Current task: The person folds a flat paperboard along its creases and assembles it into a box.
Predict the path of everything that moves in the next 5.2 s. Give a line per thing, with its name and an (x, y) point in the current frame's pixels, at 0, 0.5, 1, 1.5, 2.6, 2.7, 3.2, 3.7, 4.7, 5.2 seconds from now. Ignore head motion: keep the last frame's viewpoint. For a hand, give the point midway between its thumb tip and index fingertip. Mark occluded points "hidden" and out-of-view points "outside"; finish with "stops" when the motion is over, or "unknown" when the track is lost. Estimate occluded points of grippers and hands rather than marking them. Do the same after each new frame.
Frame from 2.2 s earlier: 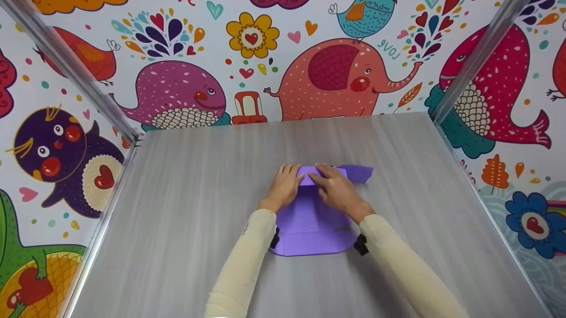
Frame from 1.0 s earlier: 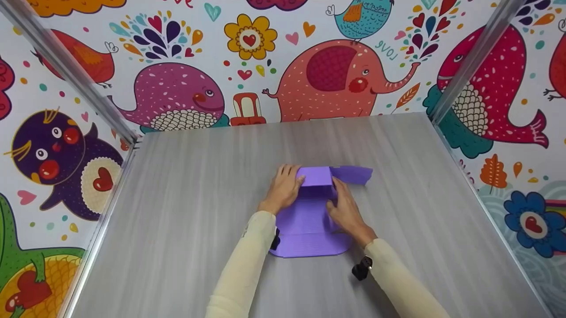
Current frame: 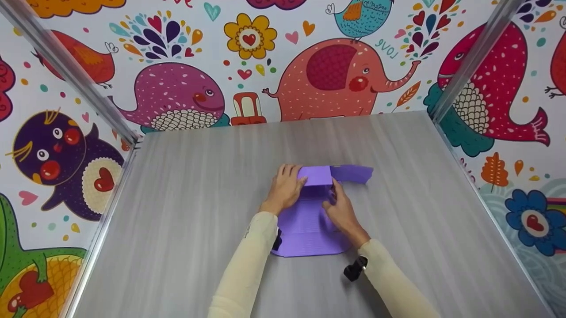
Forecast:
right hand: (328, 194) (330, 194) (330, 195) (330, 195) (344, 194) (345, 195) (347, 192) (343, 191) (333, 191) (334, 189)

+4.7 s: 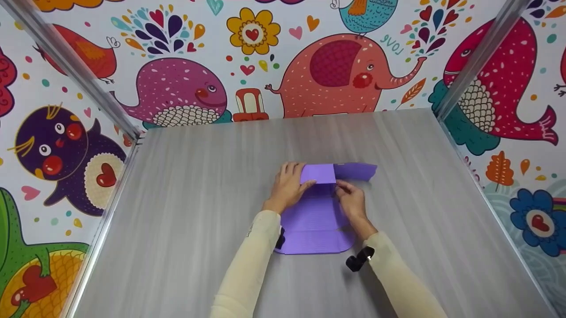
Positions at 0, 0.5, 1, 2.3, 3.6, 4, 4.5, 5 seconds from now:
right hand: (336, 189) (336, 187) (337, 188) (346, 181) (368, 175) (364, 182) (362, 188) (357, 195)

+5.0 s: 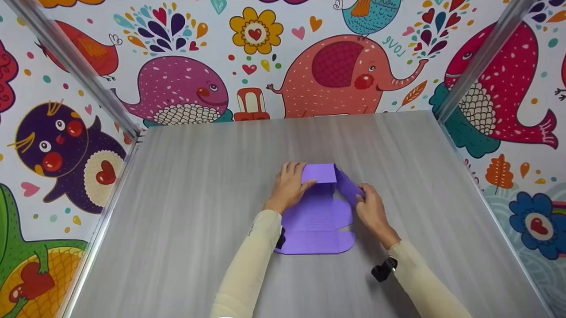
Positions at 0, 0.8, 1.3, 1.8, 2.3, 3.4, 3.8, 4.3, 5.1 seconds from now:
right hand: (357, 196) (349, 199) (345, 199) (338, 203) (332, 204) (334, 199) (332, 193) (330, 188) (332, 185)

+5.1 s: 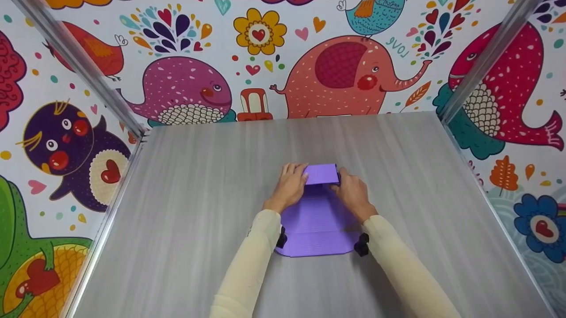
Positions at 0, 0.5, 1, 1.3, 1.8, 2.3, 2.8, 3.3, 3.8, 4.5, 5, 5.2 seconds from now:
purple paperboard box: (317, 209) (315, 210) (315, 210) (315, 210) (314, 210) (316, 210) (319, 201) (334, 194) (327, 184) (318, 173) (313, 180) (311, 181)
left hand: (306, 172) (307, 172) (306, 173) (307, 173) (311, 178) (309, 177) (299, 172) (291, 178) (293, 191) (290, 206) (279, 210) (282, 208)
right hand: (335, 186) (337, 184) (338, 182) (338, 182) (336, 183) (334, 189) (325, 200) (306, 227) (313, 218) (328, 205) (334, 203) (334, 203)

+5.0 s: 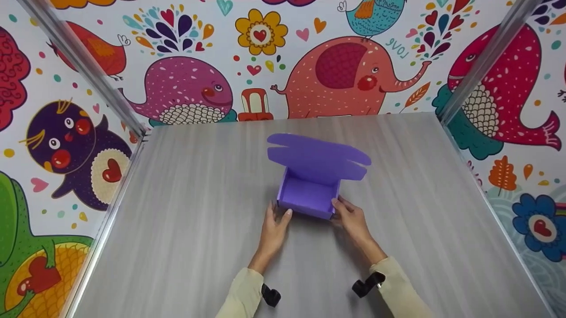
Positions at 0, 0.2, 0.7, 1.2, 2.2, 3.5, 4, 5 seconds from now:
purple paperboard box: (313, 179) (312, 181) (312, 188) stops
left hand: (280, 209) (282, 206) (287, 212) (286, 213) (266, 185) (272, 180) (277, 186) (288, 190)
right hand: (335, 202) (334, 203) (336, 203) (335, 205) (353, 182) (348, 177) (345, 181) (335, 187)

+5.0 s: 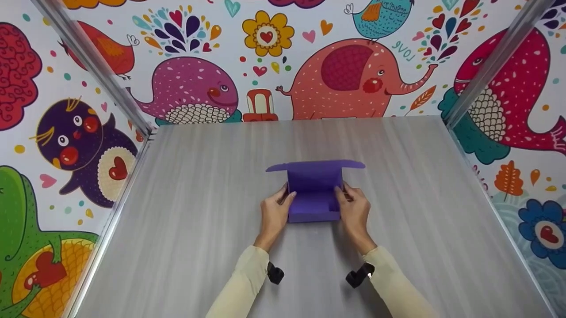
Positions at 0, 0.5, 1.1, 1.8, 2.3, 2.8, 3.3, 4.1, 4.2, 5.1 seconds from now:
purple paperboard box: (314, 192) (315, 195) (315, 200) (315, 201) (315, 200) (315, 200) (316, 204) stops
left hand: (292, 191) (290, 194) (293, 198) (294, 195) (294, 204) (292, 207) (292, 210) (279, 195) (286, 193) (296, 203)
right hand: (339, 189) (339, 193) (340, 199) (340, 199) (343, 200) (342, 206) (348, 212) (360, 196) (354, 192) (336, 200)

